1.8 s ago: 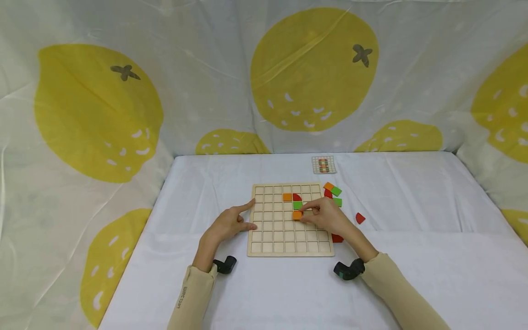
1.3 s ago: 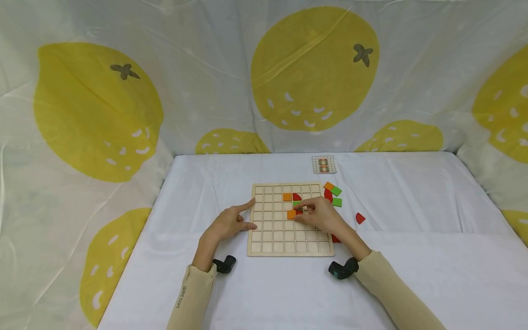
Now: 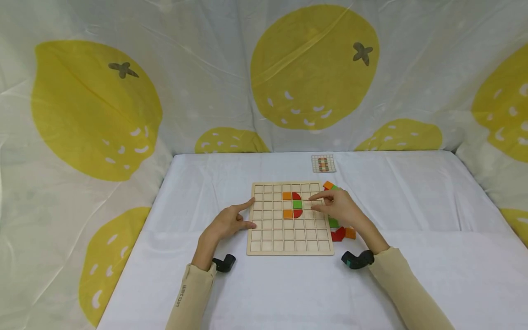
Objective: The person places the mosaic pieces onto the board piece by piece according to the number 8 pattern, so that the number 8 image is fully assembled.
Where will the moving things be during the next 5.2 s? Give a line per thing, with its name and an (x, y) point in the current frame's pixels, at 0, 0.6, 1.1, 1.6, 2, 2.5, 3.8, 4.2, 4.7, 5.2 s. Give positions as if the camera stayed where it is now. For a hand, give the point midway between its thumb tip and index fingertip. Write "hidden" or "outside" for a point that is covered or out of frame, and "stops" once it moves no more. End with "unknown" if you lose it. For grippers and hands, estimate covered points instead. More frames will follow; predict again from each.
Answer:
red quarter-circle tile: hidden (328, 196) (328, 197) (328, 197) (330, 200) (332, 200) (314, 197) (287, 198) (279, 197) (277, 197)
right hand: (305, 206) (322, 199) (326, 199) (325, 200) (327, 203) (327, 202) (311, 199) (283, 199) (274, 197) (273, 197)

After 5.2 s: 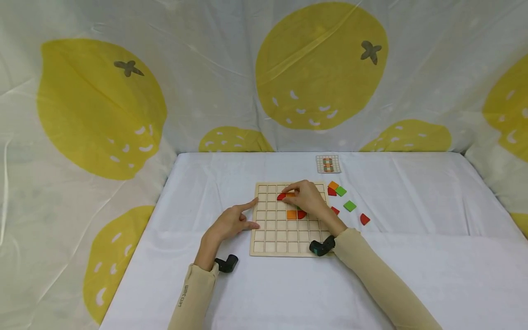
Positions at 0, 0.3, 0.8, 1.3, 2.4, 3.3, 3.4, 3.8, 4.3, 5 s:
green square tile: (341, 191) (341, 191) (341, 191) hidden (340, 191) (343, 194) (344, 194) (340, 191) (307, 201) (285, 205)
right hand: (277, 197) (277, 197) (284, 197) (316, 196) (339, 193) (344, 196) (344, 196) (338, 193) (305, 202) (282, 205)

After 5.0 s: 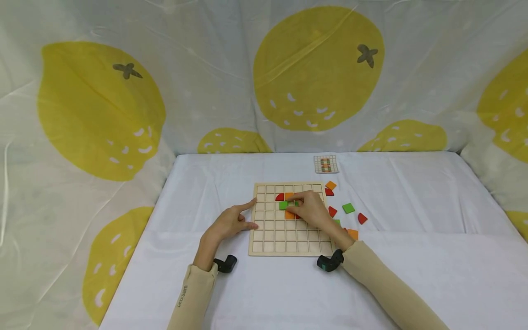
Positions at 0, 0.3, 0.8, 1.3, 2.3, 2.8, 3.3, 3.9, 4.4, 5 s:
red quarter-circle tile: (332, 211) (332, 211) (332, 211) (332, 211) (332, 211) (332, 211) (333, 211) (335, 209) (335, 208) (320, 207)
right hand: (280, 205) (278, 205) (275, 205) (275, 206) (326, 204) (335, 208) (330, 212) (334, 211) (334, 211) (317, 209)

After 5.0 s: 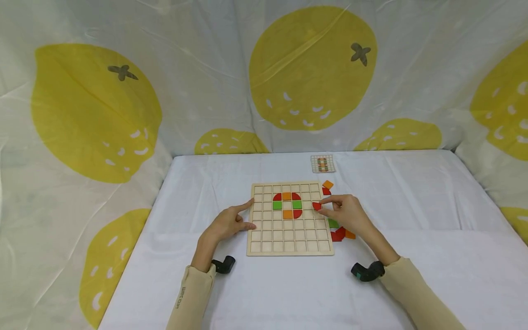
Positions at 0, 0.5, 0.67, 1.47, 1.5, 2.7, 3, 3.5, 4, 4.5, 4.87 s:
red quarter-circle tile: (317, 206) (288, 213) (282, 214) (277, 213) stops
right hand: (314, 209) (284, 215) (278, 216) (274, 215) (274, 215) (277, 214) (293, 209) (329, 204) (345, 208) (356, 215) (357, 216)

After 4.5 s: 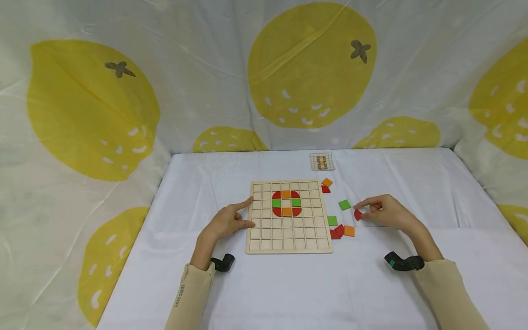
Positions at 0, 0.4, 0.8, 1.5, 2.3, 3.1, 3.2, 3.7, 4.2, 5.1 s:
red quarter-circle tile: (357, 214) (358, 214) (356, 212) (355, 208) (349, 205) (303, 221) (300, 221) stops
right hand: (355, 213) (356, 215) (355, 213) (352, 211) (345, 209) (298, 223) (296, 224) (294, 224) (293, 224) (315, 210)

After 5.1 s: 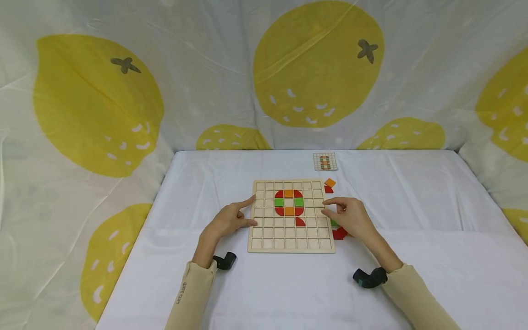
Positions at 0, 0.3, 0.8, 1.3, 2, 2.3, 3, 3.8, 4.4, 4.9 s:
green square tile: (347, 203) (347, 203) (346, 203) (344, 204) (340, 206) (340, 206) (334, 205) (302, 226) (302, 229) (302, 232)
right hand: (318, 210) (336, 204) (345, 205) (342, 207) (338, 209) (340, 209) (332, 209) (299, 229) (299, 231) (299, 235)

